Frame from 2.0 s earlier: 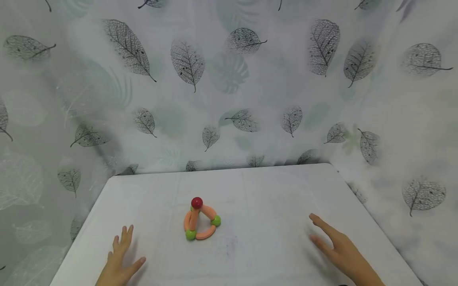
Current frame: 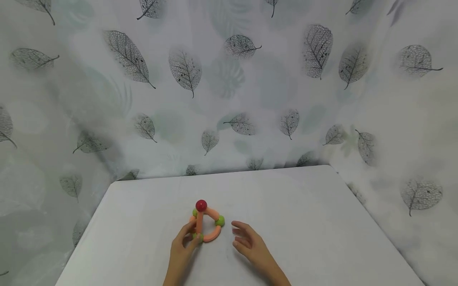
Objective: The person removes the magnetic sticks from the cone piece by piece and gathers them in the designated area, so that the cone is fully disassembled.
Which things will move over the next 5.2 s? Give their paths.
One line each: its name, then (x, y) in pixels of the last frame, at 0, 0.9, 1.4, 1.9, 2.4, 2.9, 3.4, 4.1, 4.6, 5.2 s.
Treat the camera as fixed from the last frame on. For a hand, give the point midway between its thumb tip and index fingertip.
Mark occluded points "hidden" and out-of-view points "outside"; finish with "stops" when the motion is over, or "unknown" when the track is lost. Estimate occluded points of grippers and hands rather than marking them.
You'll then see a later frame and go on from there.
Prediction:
red magnetic ball: (201, 206) (219, 204) (226, 210) (226, 211) (226, 212) (225, 215) (225, 219) (229, 216) (238, 212) (270, 200)
orange ring with green balls: (208, 226) (223, 225) (229, 231) (229, 233) (229, 234) (229, 238) stops
straight orange magnetic stick: (212, 213) (227, 211) (235, 217) (238, 220) stops
straight orange magnetic stick: (200, 222) (217, 220) (222, 226) (221, 228) (221, 228) (220, 231) (218, 234) (220, 233) stops
left hand: (201, 228) (222, 224) (226, 227) (226, 228) (226, 228) (225, 230) (223, 234) stops
right hand: (235, 233) (236, 223) (238, 217) (231, 210) (226, 214) (226, 216) (225, 219) (229, 216) (237, 213) (270, 202)

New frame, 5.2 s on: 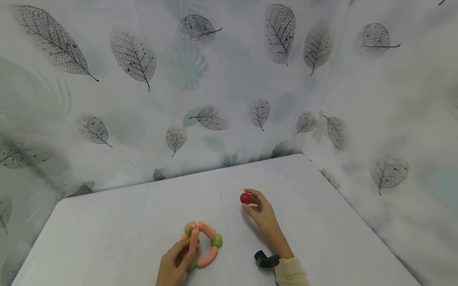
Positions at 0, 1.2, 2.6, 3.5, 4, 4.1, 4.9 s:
red magnetic ball: (245, 198) (258, 199) (254, 201) stops
orange ring with green balls: (202, 247) (202, 247) (193, 236) (189, 235) (190, 236) (189, 237) (189, 231)
straight orange magnetic stick: (207, 230) (209, 232) (198, 226) (194, 228) (193, 231) (192, 232) (197, 226)
straight orange magnetic stick: (194, 241) (194, 244) (182, 230) (178, 229) (177, 227) (178, 227) (184, 222)
left hand: (198, 245) (197, 252) (179, 240) (168, 238) (189, 241) (195, 244) (201, 241)
right hand: (246, 199) (259, 201) (259, 200) (265, 194) (232, 203) (227, 209) (208, 231)

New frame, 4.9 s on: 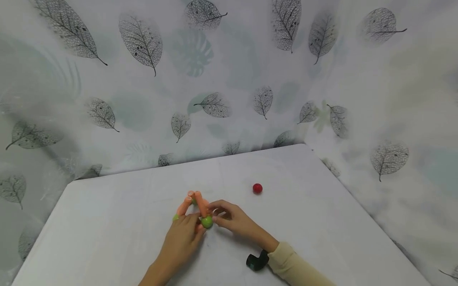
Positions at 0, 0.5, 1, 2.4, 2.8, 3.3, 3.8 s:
straight orange magnetic stick: (201, 205) (208, 207) (209, 211) (215, 212) stops

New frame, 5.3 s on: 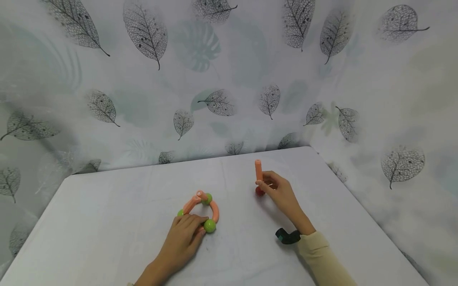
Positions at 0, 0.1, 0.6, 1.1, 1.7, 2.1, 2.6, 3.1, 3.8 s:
straight orange magnetic stick: (259, 172) (264, 169) (269, 175) (268, 180) (267, 183) stops
straight orange magnetic stick: (203, 195) (203, 195) (203, 195) (203, 195) (203, 197) (204, 198) (210, 200) (212, 202) (211, 204)
straight orange magnetic stick: (190, 204) (190, 204) (190, 204) (190, 204) (190, 204) (190, 202) (197, 196) (200, 194) (201, 195)
right hand: (259, 179) (264, 177) (273, 181) (275, 184) (274, 185) (274, 185) (276, 184) (277, 184) (275, 178)

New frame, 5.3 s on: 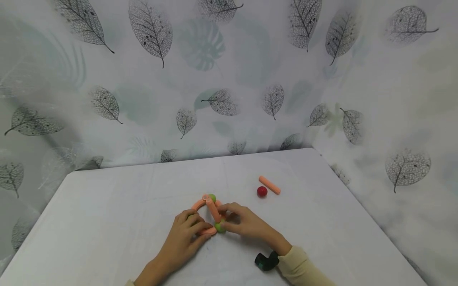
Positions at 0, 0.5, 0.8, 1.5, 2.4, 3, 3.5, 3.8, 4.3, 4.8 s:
straight orange magnetic stick: (213, 211) (215, 212) (218, 213) (221, 216) (228, 221) (243, 183) (270, 177) (285, 177) (284, 183) (282, 186)
right hand: (220, 218) (219, 220) (220, 220) (221, 223) (223, 221) (242, 194) (273, 188) (289, 186) (295, 190) (294, 192)

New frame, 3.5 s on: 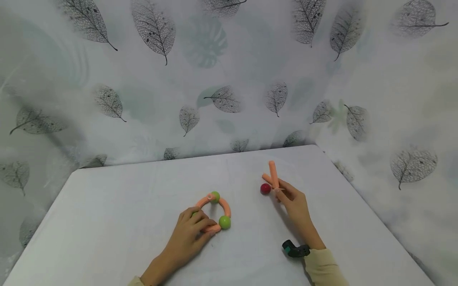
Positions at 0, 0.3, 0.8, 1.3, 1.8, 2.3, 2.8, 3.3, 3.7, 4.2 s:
orange ring with green balls: (213, 214) (213, 213) (213, 213) (213, 213) (213, 213) (213, 213) (215, 215) (216, 217) (216, 218) (223, 226)
straight orange magnetic stick: (274, 175) (289, 175) (288, 181) (286, 183) stops
straight orange magnetic stick: (211, 196) (211, 196) (211, 196) (211, 196) (211, 196) (211, 196) (214, 198) (215, 200) (215, 200) (221, 208)
left hand: (218, 231) (218, 230) (218, 231) (218, 230) (218, 230) (218, 230) (216, 225) (207, 212) (206, 210) (209, 221)
right hand: (276, 185) (293, 184) (298, 187) (297, 190) (297, 190) (298, 190) (300, 187) (295, 183) (264, 190) (226, 204)

